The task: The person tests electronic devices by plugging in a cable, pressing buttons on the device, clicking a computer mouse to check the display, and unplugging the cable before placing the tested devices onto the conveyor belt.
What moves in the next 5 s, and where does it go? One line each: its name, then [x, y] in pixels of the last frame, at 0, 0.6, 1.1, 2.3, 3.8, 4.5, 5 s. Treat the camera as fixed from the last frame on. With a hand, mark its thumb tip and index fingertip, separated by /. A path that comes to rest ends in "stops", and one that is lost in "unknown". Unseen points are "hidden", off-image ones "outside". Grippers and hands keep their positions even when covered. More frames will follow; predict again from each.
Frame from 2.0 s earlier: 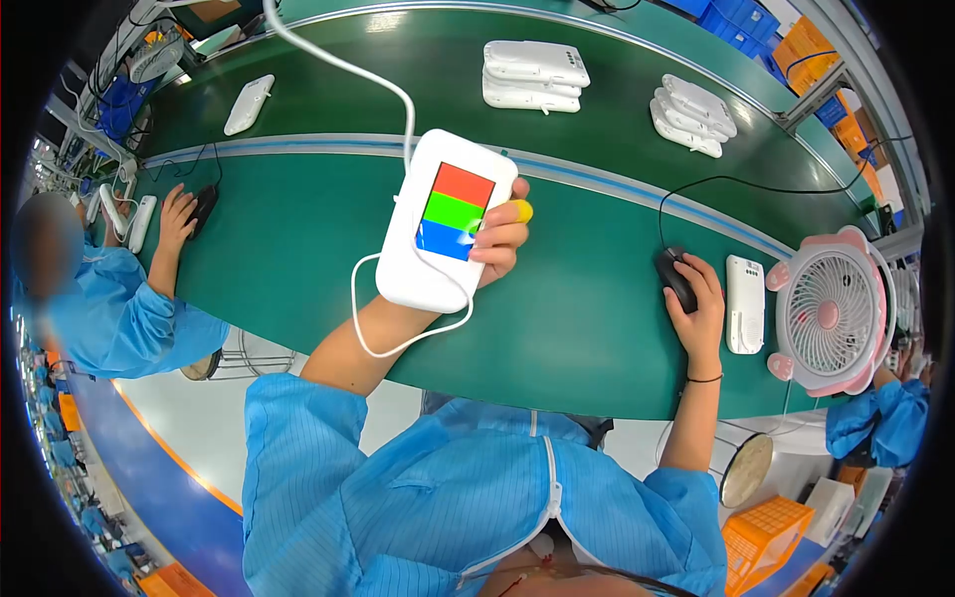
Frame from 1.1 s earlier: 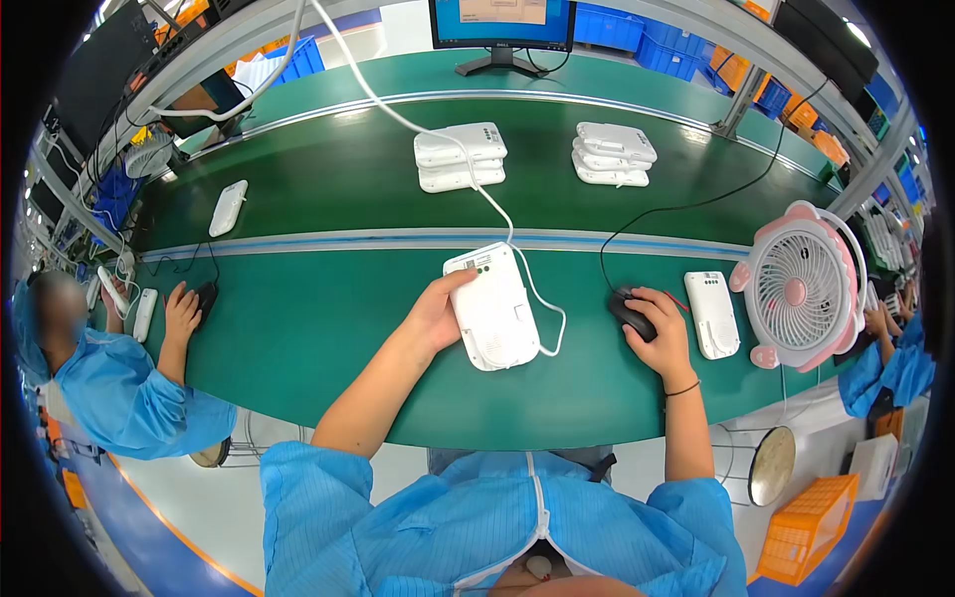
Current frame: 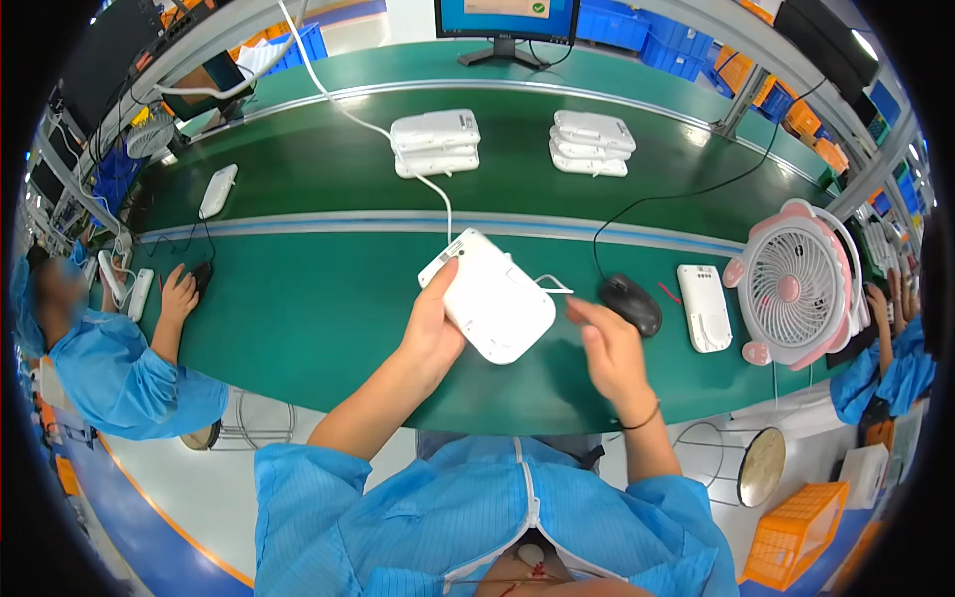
white handheld device: [489, 297] [516, 327] [324, 170] [302, 179] stops
white handheld device: [434, 127] [434, 127] [434, 127] [408, 222] [558, 288] [555, 282] [560, 271]
white handheld device: [436, 151] [436, 151] [436, 151] [420, 228] [349, 285] stops
white cable: [425, 181] [478, 216] [434, 241] [472, 278] [516, 201] [498, 208] [493, 211]
left hand: [455, 259]/[472, 252] [473, 299]/[505, 297] [331, 126]/[314, 133] [415, 214]/[392, 192] [537, 274]/[521, 258] [536, 275]/[525, 260] [542, 280]/[533, 264]
right hand: [583, 325]/[572, 309] [585, 354]/[557, 384] [519, 326]/[530, 340] [533, 329]/[539, 340] [574, 296]/[579, 296] [570, 295]/[572, 290] [567, 298]/[574, 298]

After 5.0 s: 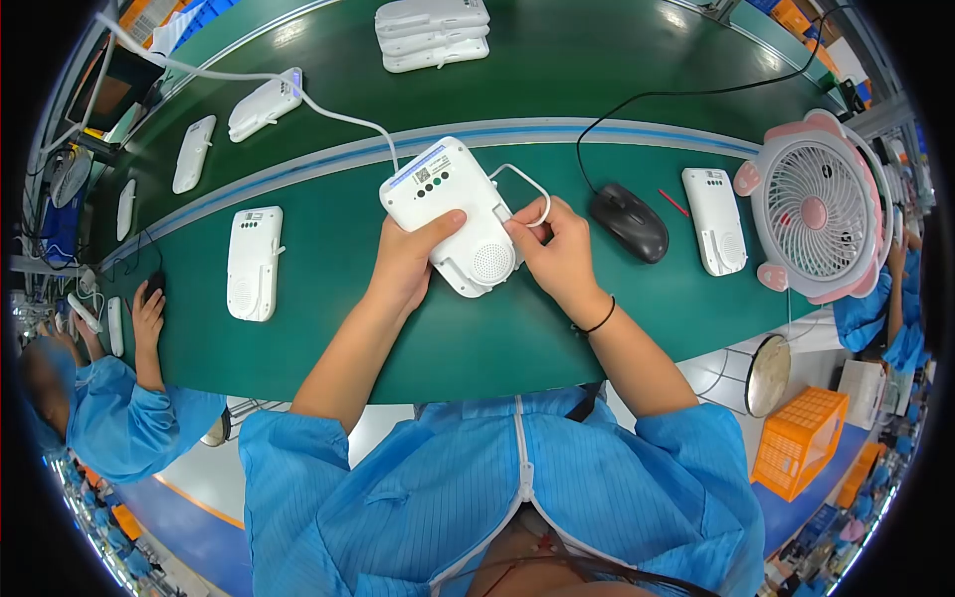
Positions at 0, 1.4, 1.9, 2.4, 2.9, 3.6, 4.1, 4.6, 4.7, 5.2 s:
white handheld device: [452, 216] [442, 238] [449, 243] [448, 245] [443, 244] [442, 241] [443, 240] [441, 230] [443, 226] [453, 233]
white cable: [382, 131] [321, 117] [314, 108] [313, 107] [321, 102] [312, 109] [318, 112] [317, 122] [315, 124] [330, 124]
left hand: [461, 215]/[453, 190] [437, 201]/[435, 187] [444, 207]/[438, 191] [443, 207]/[437, 192] [429, 210]/[431, 187] [432, 206]/[417, 185] [443, 215]/[413, 188] [450, 228]/[401, 196] [456, 237]/[405, 201] [473, 261]/[433, 219]
right hand: [510, 230]/[520, 230] [625, 249]/[630, 212] [623, 244]/[625, 212] unknown

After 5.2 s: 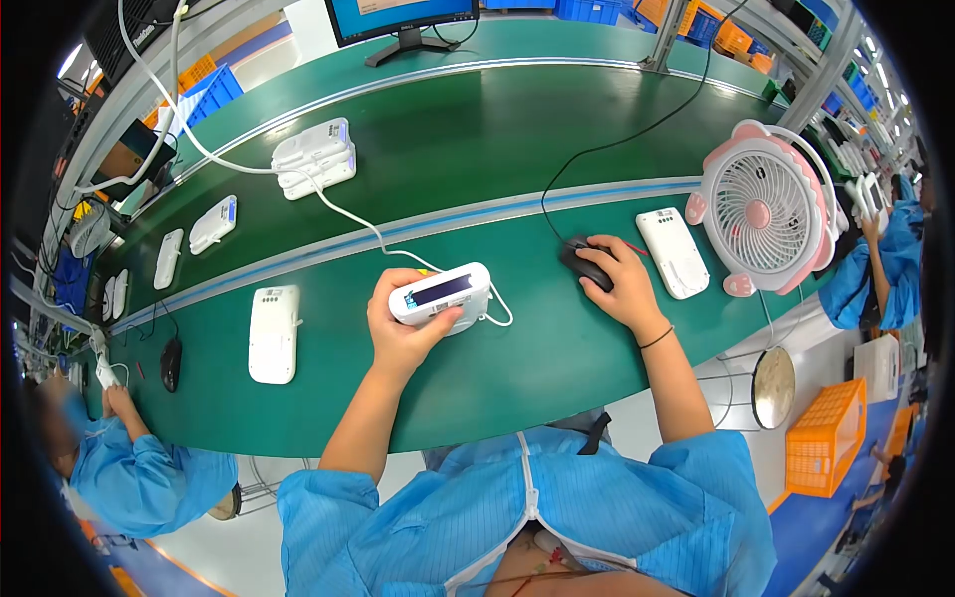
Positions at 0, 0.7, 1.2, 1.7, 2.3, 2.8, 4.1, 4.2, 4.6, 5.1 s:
white handheld device: [443, 298] [443, 296] [441, 296] [442, 296] [440, 295] [439, 296] [367, 320] [370, 321] [380, 317] [429, 308]
white cable: [340, 210] [343, 208] [354, 217] [347, 214] [343, 213] [344, 213] [341, 220] [324, 236] [355, 222] [382, 187]
left hand: [459, 311]/[424, 281] [461, 310]/[429, 281] [459, 310]/[428, 281] [459, 310]/[427, 281] [454, 308]/[424, 281] [454, 305]/[423, 281] [362, 273]/[405, 284] [365, 274]/[407, 282] [369, 267]/[407, 283] [400, 270]/[425, 259]

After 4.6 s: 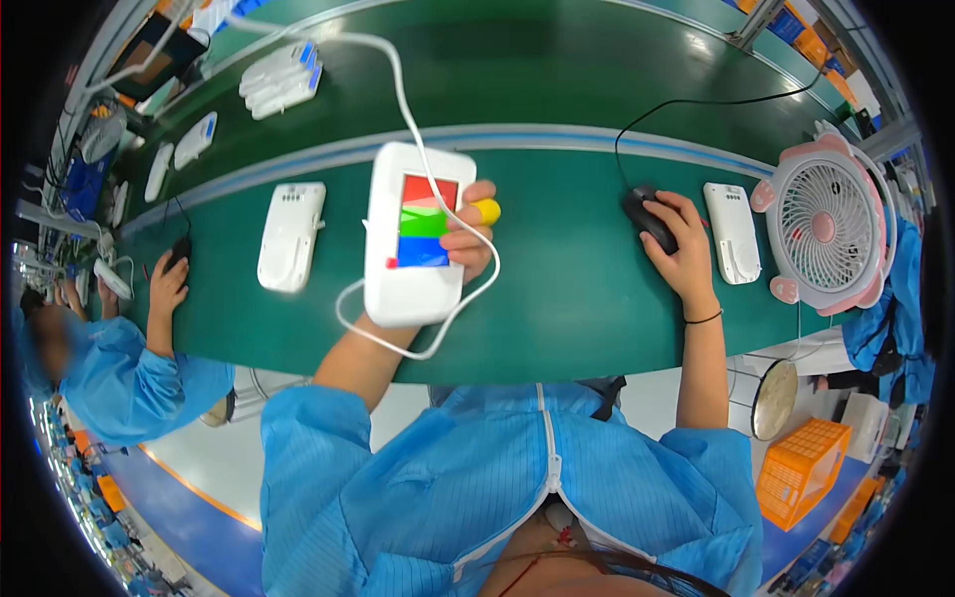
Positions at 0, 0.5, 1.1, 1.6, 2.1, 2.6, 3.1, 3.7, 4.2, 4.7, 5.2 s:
white handheld device: [419, 234] [513, 233] [535, 243] [545, 249] [539, 232] [742, 277] [578, 168] [479, 63] stops
white handheld device: [291, 236] [291, 236] [291, 236] [291, 236] [291, 236] [291, 236] [291, 236] [291, 236] [347, 222] [510, 208] [517, 217]
white cable: [407, 116] [442, 84] [415, 74] [418, 82] [394, 79] [488, 79] [593, 102] [569, 143] [518, 137] [569, 108] [540, 123]
black computer mouse: [651, 219] [647, 225] [645, 225] [644, 225] [653, 228] [669, 228] stops
left hand: [416, 173]/[460, 199] [449, 182]/[479, 174] [484, 189]/[489, 178] [499, 195]/[499, 179] [473, 172]/[487, 166] [516, 173]/[514, 155] [505, 120]/[508, 120] [378, 135]/[370, 97] [351, 222]/[338, 211] [499, 177]/[525, 182] [512, 185]/[524, 186]
right hand: [648, 241]/[649, 209] [655, 250]/[660, 217] [656, 252]/[658, 220] [654, 253]/[656, 221] [667, 248]/[686, 211] [649, 234]/[613, 245] [684, 200]/[664, 203] [590, 222]/[591, 209] [572, 228]/[576, 221] [593, 223]/[603, 214] [586, 221]/[588, 214]

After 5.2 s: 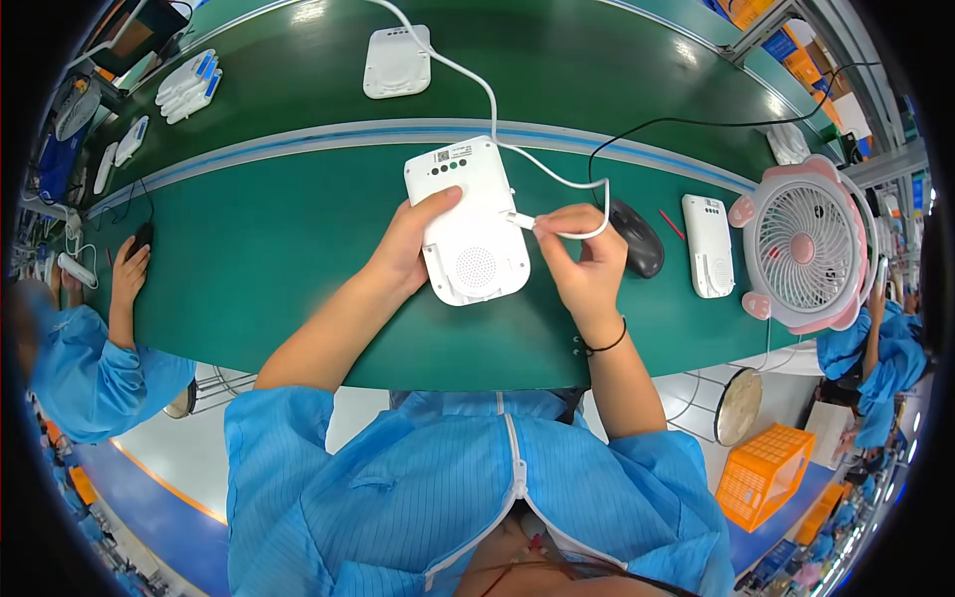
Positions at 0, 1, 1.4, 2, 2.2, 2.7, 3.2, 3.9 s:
white cable: [494, 119] [439, 104] [447, 98] [440, 107] [436, 105] [414, 87] [403, 93] [393, 86]
left hand: [457, 189]/[474, 188] [478, 205]/[475, 187] [480, 205]/[474, 184] [489, 213]/[486, 187] [482, 203]/[481, 181] [459, 176]/[471, 177] [465, 181]/[469, 180] [468, 180]/[473, 180]
right hand: [539, 233]/[542, 227] [531, 226]/[539, 226] [535, 223]/[535, 212] [530, 219]/[531, 211] [527, 227]/[533, 222] [633, 259]/[642, 223] [635, 254]/[642, 225] [633, 251]/[640, 221]

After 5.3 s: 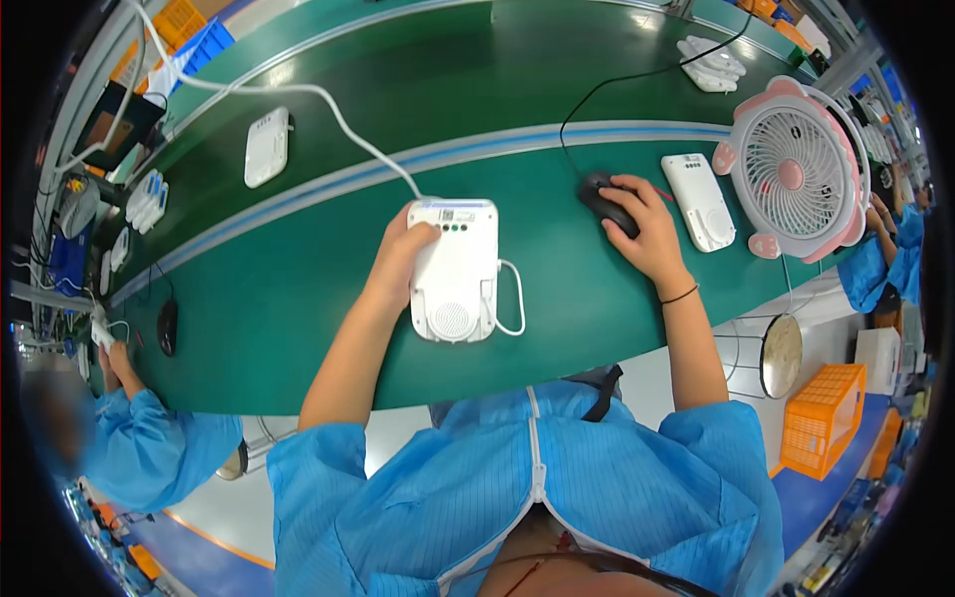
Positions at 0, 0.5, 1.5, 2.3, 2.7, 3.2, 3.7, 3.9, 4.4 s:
white handheld device: [454, 270] [459, 264] [436, 234] [445, 236] stops
white cable: [351, 134] [358, 134] [323, 138] [335, 139] [332, 139] [327, 135] stops
left hand: [437, 230]/[445, 211] [456, 222]/[446, 205] [427, 198]/[388, 186] [458, 252]/[425, 220] stops

